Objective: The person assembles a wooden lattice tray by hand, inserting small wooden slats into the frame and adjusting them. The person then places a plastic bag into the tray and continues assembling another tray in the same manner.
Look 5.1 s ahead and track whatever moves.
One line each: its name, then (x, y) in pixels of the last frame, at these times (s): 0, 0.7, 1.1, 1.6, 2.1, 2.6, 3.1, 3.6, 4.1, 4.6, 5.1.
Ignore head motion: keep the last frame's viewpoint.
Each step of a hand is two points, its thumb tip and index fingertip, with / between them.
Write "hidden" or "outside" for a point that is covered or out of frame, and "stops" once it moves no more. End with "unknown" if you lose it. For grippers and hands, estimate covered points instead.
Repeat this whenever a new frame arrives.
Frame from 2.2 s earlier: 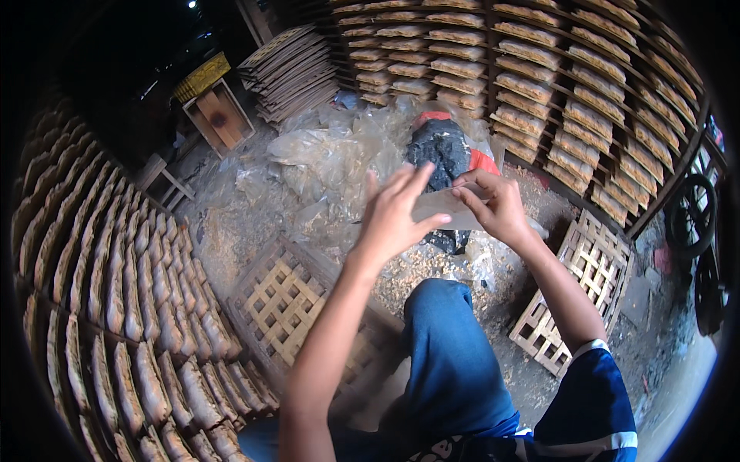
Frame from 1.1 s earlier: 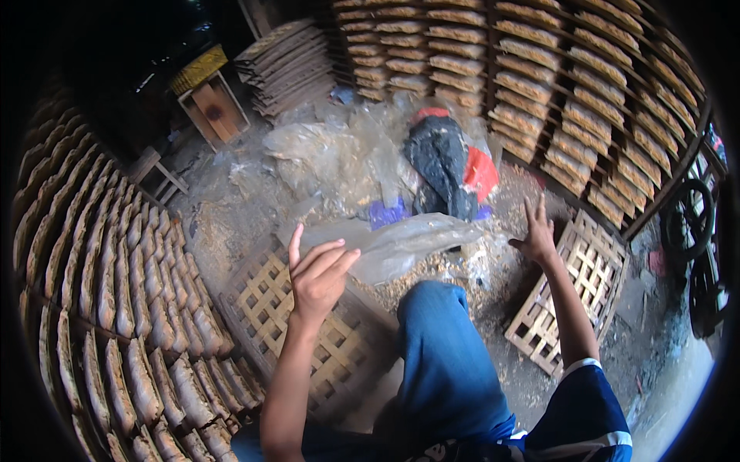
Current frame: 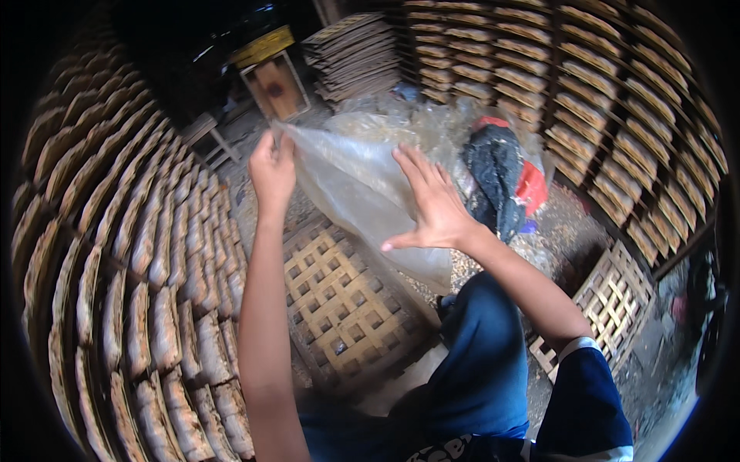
translucent plastic sheet: (361, 194) (258, 251) (309, 282) (322, 306) (328, 303) (340, 299) (353, 310) stops
woven bamboo lattice tray: (601, 307) (601, 307) (601, 307) (601, 307) (601, 307) (601, 307) (601, 307) (601, 307) (599, 319) (622, 306) (631, 171)
left hand: (292, 133)/(295, 129) (259, 318)/(262, 316) (311, 368)/(319, 365) (343, 382)/(343, 365) (359, 322)/(354, 314) (352, 317)/(351, 314) (339, 311)/(338, 303) (262, 323)/(258, 327) (274, 316)/(271, 315) (267, 307)/(264, 304) (268, 277)/(252, 267)
right hand: (391, 225)/(402, 150) (383, 265)/(364, 256) (418, 313)/(409, 306) (405, 339)/(405, 324) (396, 332)/(387, 329) (373, 275)/(376, 272) (503, 276)/(508, 271) (503, 339)/(509, 333) (529, 361)/(549, 341) (604, 320)/(604, 305) (685, 98)/(686, 83)

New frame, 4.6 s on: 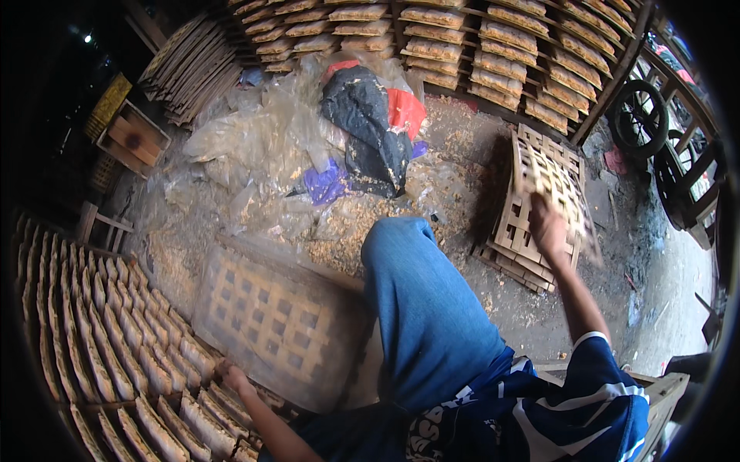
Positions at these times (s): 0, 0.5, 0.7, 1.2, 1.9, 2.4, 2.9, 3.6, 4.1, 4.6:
woven bamboo lattice tray: (553, 191) (506, 55) (427, 51) (251, 164) (221, 279) (221, 284) (220, 285) (216, 292) (223, 292) (226, 284)
left hand: (224, 358)/(221, 355) (204, 334)/(186, 333) (216, 308)/(191, 303) (191, 312)/(184, 304) (164, 358)/(171, 362) (150, 352)/(172, 365) (151, 357)/(172, 368) (156, 366)/(175, 375) (153, 360)/(173, 370) (152, 360)/(173, 370)
right hand: (539, 209)/(533, 195) outside outside outside (279, 95)/(281, 89) (254, 161)/(260, 137) (241, 166)/(248, 150) (230, 177)/(236, 171) (317, 104)/(322, 95) (235, 188)/(237, 177)

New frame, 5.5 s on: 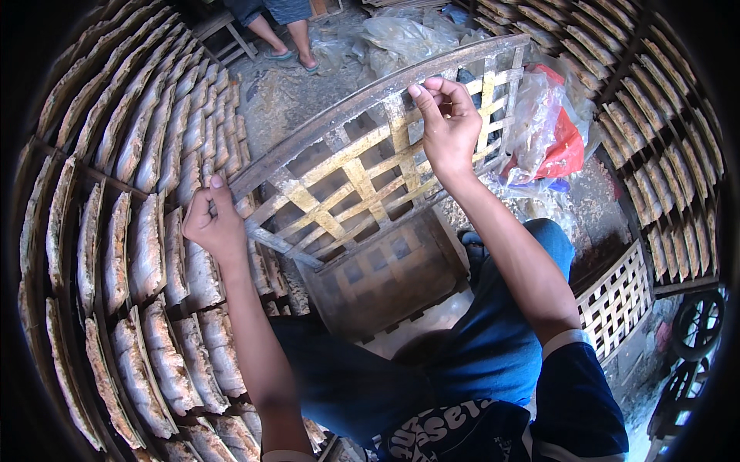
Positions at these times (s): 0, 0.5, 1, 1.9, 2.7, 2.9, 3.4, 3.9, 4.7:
woven bamboo lattice tray: (382, 159) (381, 159) (372, 162) (384, 160) (367, 164) (372, 160) (363, 165) (355, 168) (361, 164)
left hand: (213, 176)/(223, 198) (214, 176)/(224, 201) (216, 175)/(227, 197) (217, 178)/(225, 197) (218, 168)/(224, 184) (223, 166)/(228, 182) (221, 168)/(228, 188) stops
right hand: (409, 91)/(419, 87) (384, 106)/(392, 101) (356, 122)/(367, 117) (354, 131)/(359, 130) (565, 106)/(572, 110) (552, 100)/(566, 97) (354, 133)/(368, 116) (347, 122)/(354, 121) (425, 106)/(421, 102)

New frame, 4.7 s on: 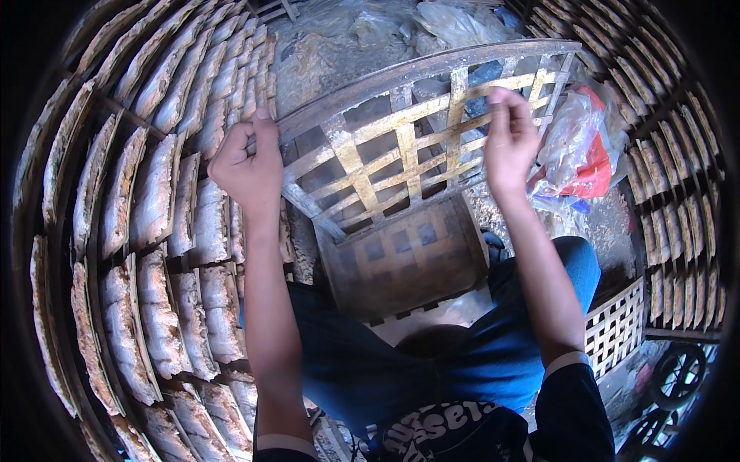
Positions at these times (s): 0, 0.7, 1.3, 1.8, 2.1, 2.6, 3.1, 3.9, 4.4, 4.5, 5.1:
woven bamboo lattice tray: (422, 139) (405, 140) (409, 136) (425, 132) (434, 134) (453, 130) (447, 125) (435, 133) (427, 128) (427, 131) (419, 132)
left hand: (260, 108)/(266, 136) (271, 115)/(269, 136) (273, 117)/(270, 139) (262, 111)/(264, 132) (259, 110)/(261, 134) (235, 122)/(246, 155) (240, 124)/(248, 157) (243, 113)/(250, 147) (249, 112)/(259, 140) (251, 110)/(260, 140) (261, 107)/(265, 128)
right hand: (494, 97)/(490, 92) (380, 111)/(386, 103) (345, 125)/(359, 121) (420, 111)/(423, 115) (623, 127)/(627, 123) (533, 81)/(525, 85) (516, 60)/(508, 65) (552, 128)/(554, 119) (455, 163)/(466, 156) (450, 159)/(463, 156) (451, 154)/(461, 155)

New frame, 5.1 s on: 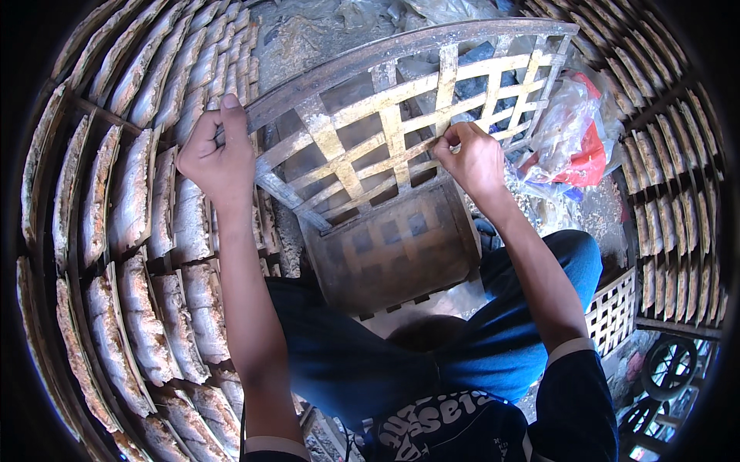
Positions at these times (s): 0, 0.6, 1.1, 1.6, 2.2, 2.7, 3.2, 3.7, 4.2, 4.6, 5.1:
left hand: (232, 98)/(238, 119) (222, 96)/(233, 121) (217, 102)/(230, 131) (226, 95)/(236, 129) (222, 98)/(232, 131) (224, 98)/(235, 125) (220, 96)/(234, 127) (221, 99)/(234, 128) (227, 98)/(235, 123) (233, 97)/(239, 121) (232, 92)/(238, 118)
right hand: (441, 140)/(451, 141) (580, 119)/(592, 112) (468, 116)/(467, 103) (527, 86)/(528, 96) (441, 146)/(452, 141) (457, 139)/(459, 138) (528, 152)/(531, 154) (468, 169)/(481, 165) (455, 173)/(464, 171) (451, 172)/(457, 170) (541, 154)/(552, 154)

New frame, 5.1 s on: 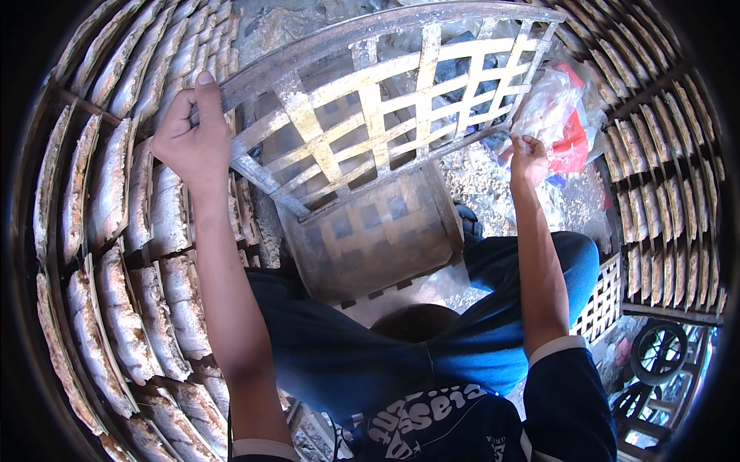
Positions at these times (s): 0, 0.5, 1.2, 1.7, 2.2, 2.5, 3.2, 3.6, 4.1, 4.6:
woven bamboo lattice tray: (393, 106) (393, 106) (391, 107) (392, 107) (386, 108) (390, 106) (391, 104) (393, 97) (385, 96) (343, 37)
left hand: (209, 73)/(214, 100) (202, 80)/(213, 107) (208, 78)/(214, 98) (208, 77)/(215, 100) (210, 77)/(215, 101) (208, 81)/(214, 105) (198, 83)/(207, 117) (196, 85)/(206, 116) (191, 85)/(203, 117) (143, 158)/(153, 142)
right hand: (519, 139)/(531, 139) (411, 173)/(419, 164) (409, 170)/(417, 163) (405, 170)/(413, 167) (389, 179)/(395, 177) (371, 185)/(377, 185) (550, 119)/(560, 123) (532, 98)/(538, 104) (464, 128)/(470, 143) (449, 77)/(433, 82)

